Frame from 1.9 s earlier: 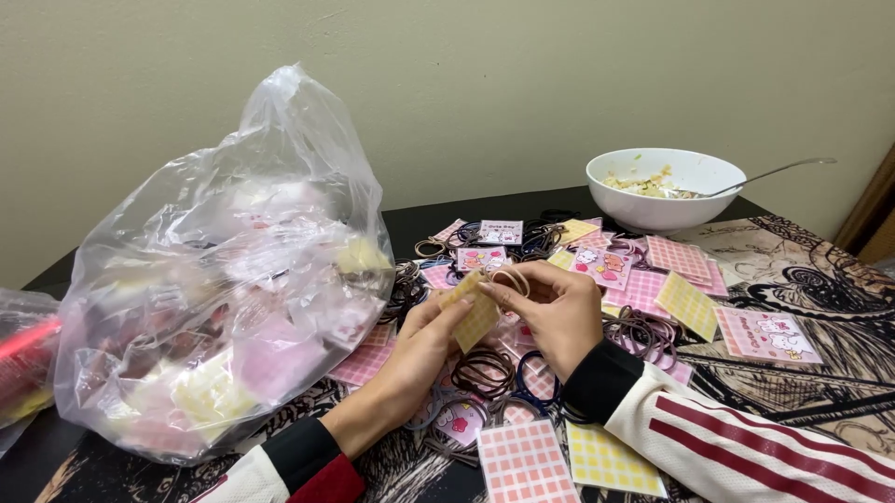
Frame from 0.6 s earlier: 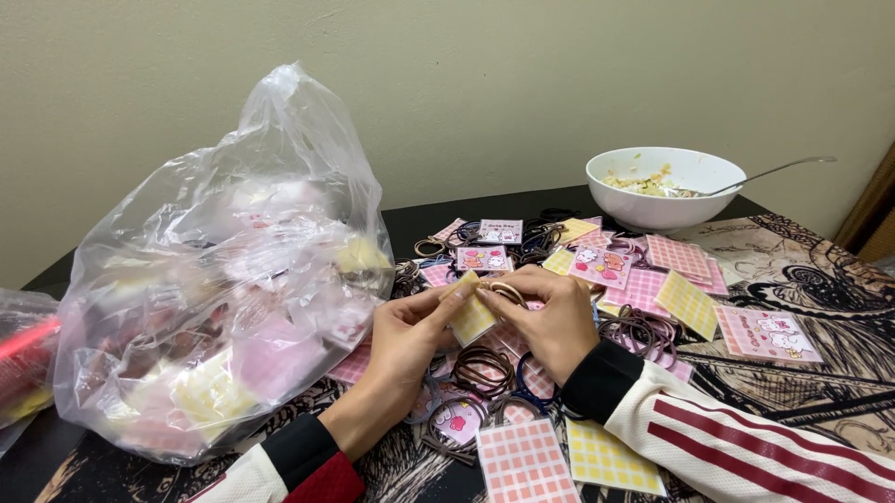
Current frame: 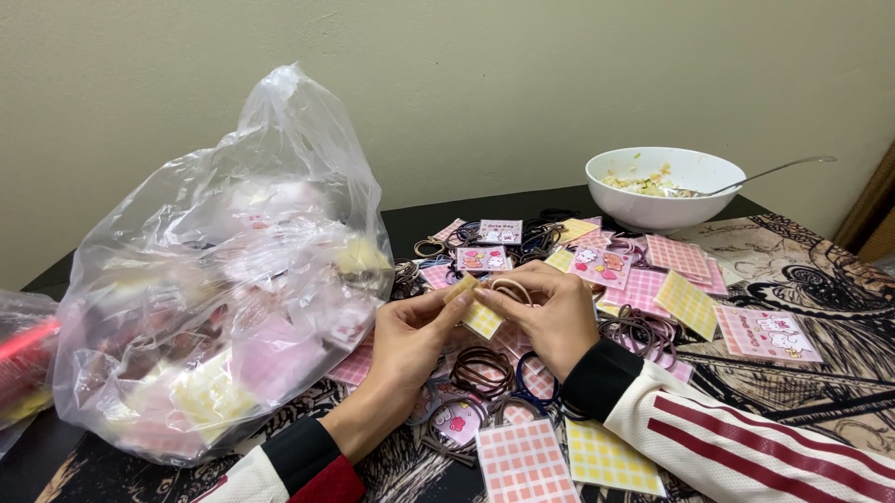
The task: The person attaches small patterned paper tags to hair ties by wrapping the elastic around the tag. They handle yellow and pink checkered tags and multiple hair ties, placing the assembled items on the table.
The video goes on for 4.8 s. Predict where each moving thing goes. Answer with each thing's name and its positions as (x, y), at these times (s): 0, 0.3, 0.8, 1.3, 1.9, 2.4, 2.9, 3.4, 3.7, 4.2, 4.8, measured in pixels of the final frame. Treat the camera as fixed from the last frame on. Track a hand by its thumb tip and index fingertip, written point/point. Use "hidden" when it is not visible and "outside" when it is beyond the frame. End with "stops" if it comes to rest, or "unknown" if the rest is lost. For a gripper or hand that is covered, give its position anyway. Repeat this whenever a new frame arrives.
yellow checkered packet: (474, 307) (471, 312) (481, 303) (481, 297) (435, 304) (437, 303) (452, 308) (456, 307) (441, 302) (457, 303) (439, 299)
beige hair ties: (509, 292) (500, 303) (515, 286) (538, 265) (527, 267) (499, 287) (496, 286) (495, 282) (493, 286) (497, 281) (481, 279)
left hand: (474, 292)/(470, 280) (468, 291)/(466, 279) (478, 305)/(478, 282) (470, 302)/(468, 280) (461, 301)/(462, 288) (477, 308)/(470, 294) (470, 299)/(479, 297) (477, 301)/(481, 287) (469, 296)/(473, 289) (476, 300)/(475, 275) (460, 285)/(474, 288)
right hand: (478, 296)/(487, 278) (476, 307)/(474, 292) (490, 289)/(492, 280) (512, 265)/(506, 259) (504, 267)/(490, 259) (475, 290)/(477, 282) (481, 292)/(484, 285) (481, 290)/(483, 280) (477, 294)/(479, 283) (482, 285)/(487, 286) (473, 290)/(469, 291)

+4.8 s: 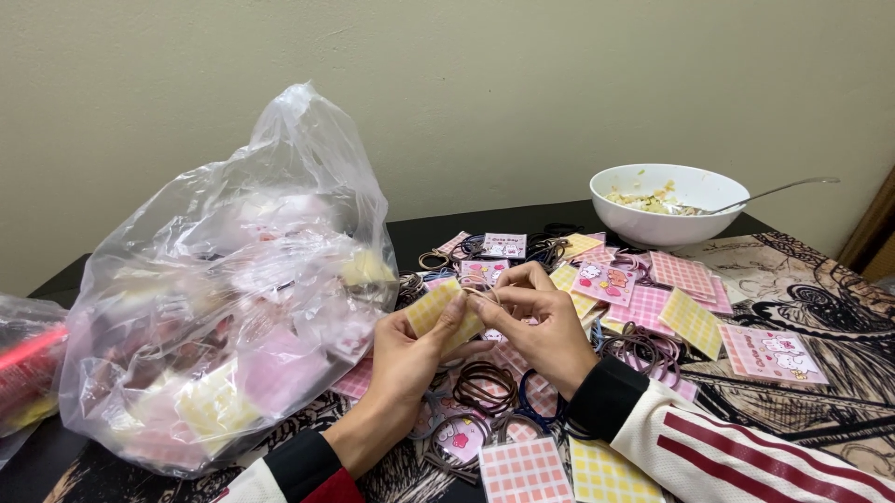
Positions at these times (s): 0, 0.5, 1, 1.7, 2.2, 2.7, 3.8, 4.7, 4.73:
yellow checkered packet: (443, 314) (462, 301) (455, 302) (466, 305) (484, 312) (503, 303) (527, 350) (513, 331) (514, 331)
beige hair ties: (485, 295) (502, 288) hidden hidden hidden hidden hidden hidden hidden
left hand: (465, 301)/(478, 304) (470, 307)/(473, 288) (466, 305)/(468, 292) (476, 313)/(485, 304) (493, 324)/(505, 315) (487, 317)/(487, 301) (506, 328)/(501, 310) (479, 325)/(490, 301) (482, 326)/(493, 302)
right hand: (478, 305)/(473, 307) (491, 298)/(490, 284) (487, 298)/(475, 302) (478, 310)/(462, 313) (477, 323)/(465, 324) (497, 321)/(488, 313) (537, 313)/(534, 294) (549, 269)/(531, 303) (550, 267)/(531, 305)

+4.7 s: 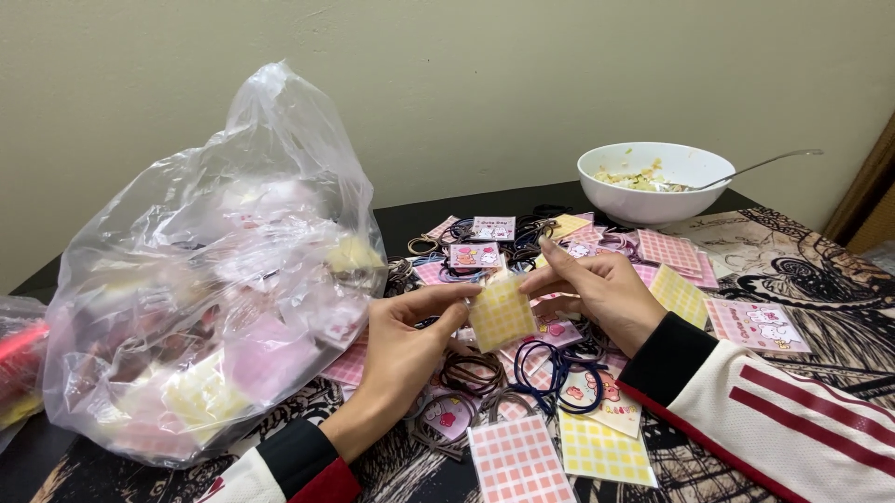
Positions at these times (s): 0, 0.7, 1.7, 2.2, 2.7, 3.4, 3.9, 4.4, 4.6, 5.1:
yellow checkered packet: (501, 312) (509, 298) (497, 309) (498, 308) (498, 309) (497, 306) (494, 301) (478, 320) stops
left hand: (469, 307)/(480, 283) (453, 272)/(457, 281) (472, 295)/(463, 288) (478, 296)/(465, 287) (475, 294)/(463, 285) (472, 293)/(461, 284) (450, 270)/(439, 266) (496, 309)/(486, 296) (485, 305)/(477, 295) (453, 291)/(467, 283)
right hand: (536, 246)/(518, 285) (536, 266)/(530, 267) (523, 289)/(516, 279) (524, 289)/(522, 274) (525, 289)/(524, 273) (520, 293)/(523, 281) (523, 287)/(523, 280) (511, 306)/(509, 296) (512, 305)/(510, 296) (509, 298)/(505, 300)

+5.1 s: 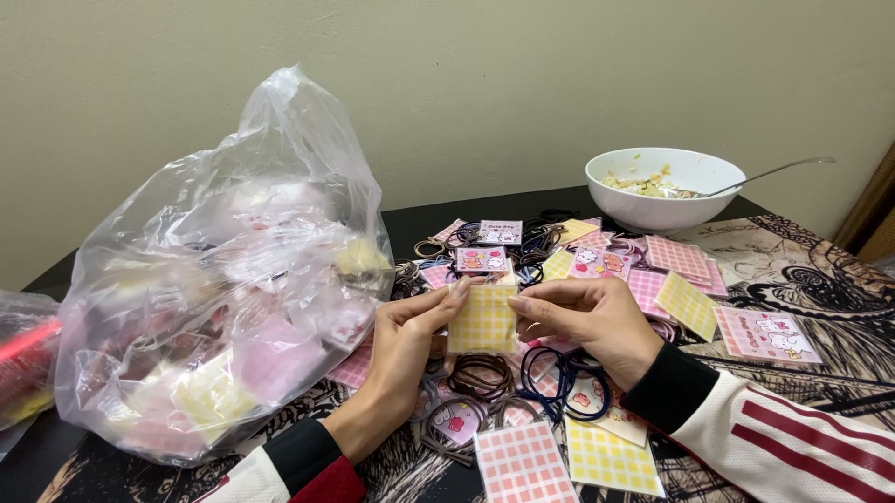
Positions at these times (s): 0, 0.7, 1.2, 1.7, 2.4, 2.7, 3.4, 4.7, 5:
yellow checkered packet: (482, 319) (585, 313) (405, 237) (295, 260) hidden hidden hidden hidden hidden
pink checkered packet: (545, 349) (545, 349) (545, 349) (545, 349) (525, 325) (507, 322) (519, 134) (523, 85) (521, 72)
left hand: (460, 295)/(474, 287) (524, 306)/(554, 307) (534, 336)/(542, 363) (446, 271)/(497, 319) (460, 209)/(445, 212) (480, 217)/(466, 213) (498, 155)/(500, 153) (505, 111)/(504, 90) (505, 107)/(506, 87)
right hand: (517, 304)/(513, 305) (630, 314)/(618, 309) (416, 243)/(412, 216) (499, 205)/(491, 206) (571, 340)/(515, 323) (543, 312)/(529, 316) (499, 141)/(498, 108) (501, 94)/(490, 83) (502, 88)/(489, 67)

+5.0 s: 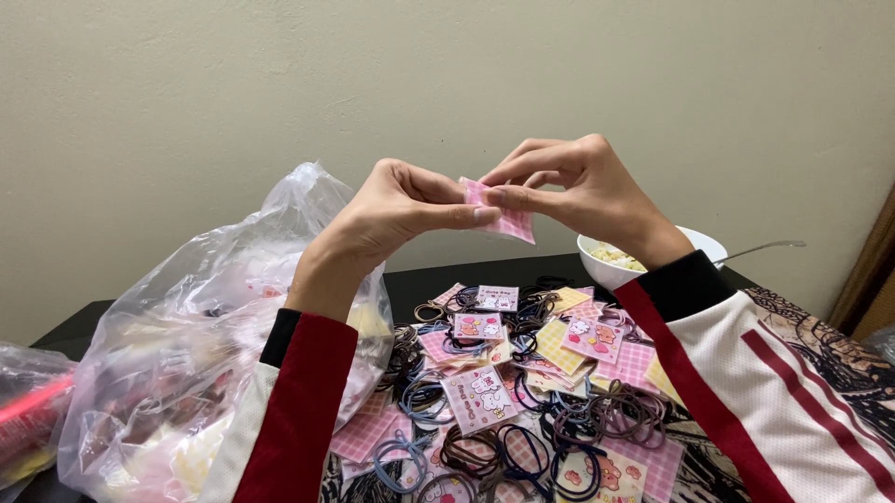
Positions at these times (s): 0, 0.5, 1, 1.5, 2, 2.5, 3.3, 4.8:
pink checkered packet: (498, 211) (507, 206) (502, 209) (502, 230) (472, 365) (470, 375) stops
purple hair ties: hidden hidden hidden hidden hidden hidden (589, 426) (592, 386)
left hand: (492, 219)/(494, 199) (500, 229)/(492, 221) (502, 236)/(490, 231) (486, 265)/(479, 257) (491, 365)/(486, 354) (495, 369)/(495, 364) (501, 385)/(494, 376) (497, 385)/(496, 372)
right hand: (490, 201)/(480, 183) (497, 172)/(491, 175) (495, 167)/(487, 176) (505, 164)/(505, 174) (511, 330)/(504, 321) (517, 341)/(507, 340) (569, 425)/(573, 426) (593, 365)/(578, 366)

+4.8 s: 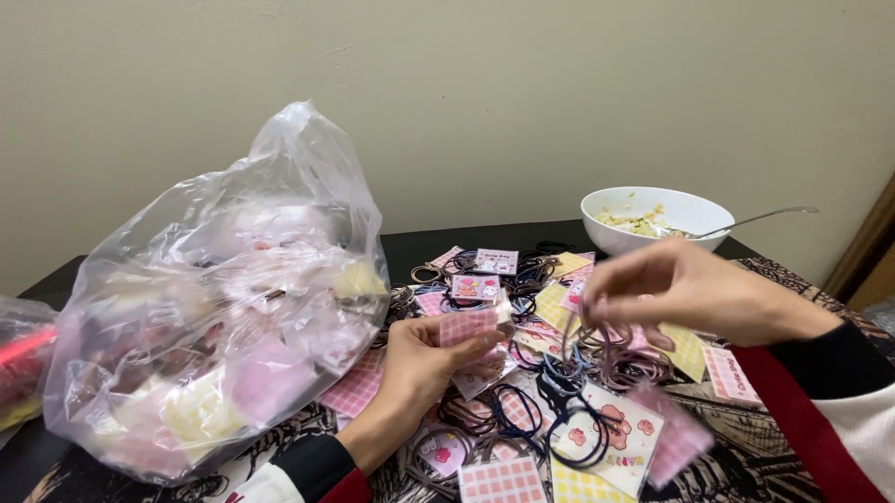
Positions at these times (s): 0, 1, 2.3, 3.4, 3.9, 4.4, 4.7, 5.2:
pink checkered packet: (467, 328) (471, 334) (464, 331) (477, 305) (493, 309) (511, 310) (511, 311) (496, 301)
purple hair ties: (593, 340) (525, 339) (520, 321) (523, 300) hidden hidden hidden hidden
left hand: (495, 339)/(494, 326) (504, 347)/(504, 329) (487, 320)/(495, 319) (487, 318)/(495, 314) (501, 325)/(514, 326) (498, 325)/(508, 322) (490, 320)/(501, 312) (488, 320)/(493, 312)
right hand: (596, 319)/(580, 320) (510, 327)/(509, 325) (502, 345)/(491, 320) (516, 317)/(512, 307) (505, 334)/(490, 313) (511, 326)/(493, 321) (504, 332)/(488, 322) (525, 321)/(522, 286)

